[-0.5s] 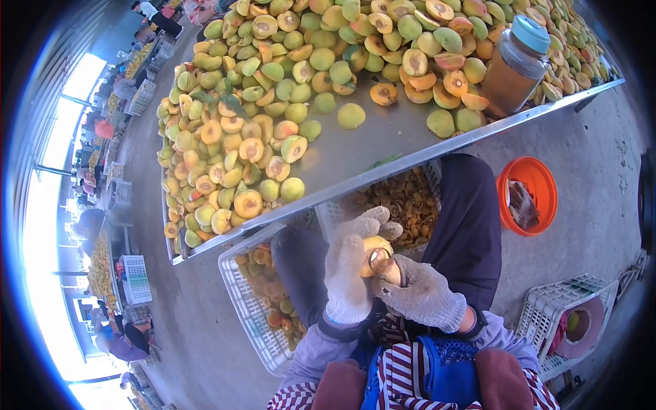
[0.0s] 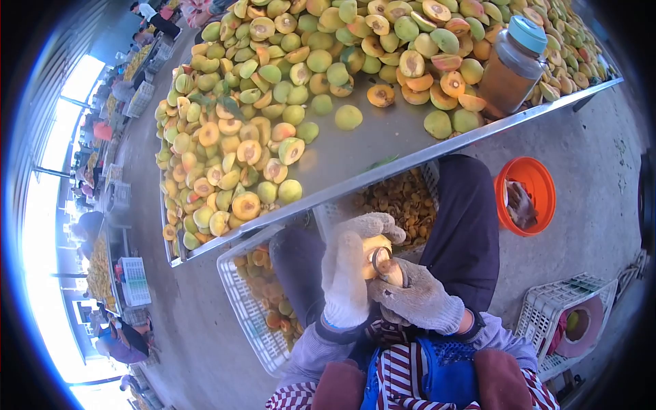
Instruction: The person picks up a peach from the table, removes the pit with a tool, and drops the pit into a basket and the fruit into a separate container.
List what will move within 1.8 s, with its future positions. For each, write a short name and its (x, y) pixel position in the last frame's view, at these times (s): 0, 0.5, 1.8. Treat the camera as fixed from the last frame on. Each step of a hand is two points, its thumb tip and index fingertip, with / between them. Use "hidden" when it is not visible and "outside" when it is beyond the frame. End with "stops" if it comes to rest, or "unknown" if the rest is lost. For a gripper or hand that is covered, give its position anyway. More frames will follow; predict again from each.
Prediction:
yellow peach half: (375, 253) (392, 251) hidden
metal pitting tool with wooden handle: (390, 269) (400, 271) (416, 276)
left hand: (353, 236)/(377, 222) (387, 236)/(401, 231) (428, 245)/(433, 229)
right hand: (369, 292)/(369, 278) (392, 292)/(379, 292) (426, 287)/(396, 282)

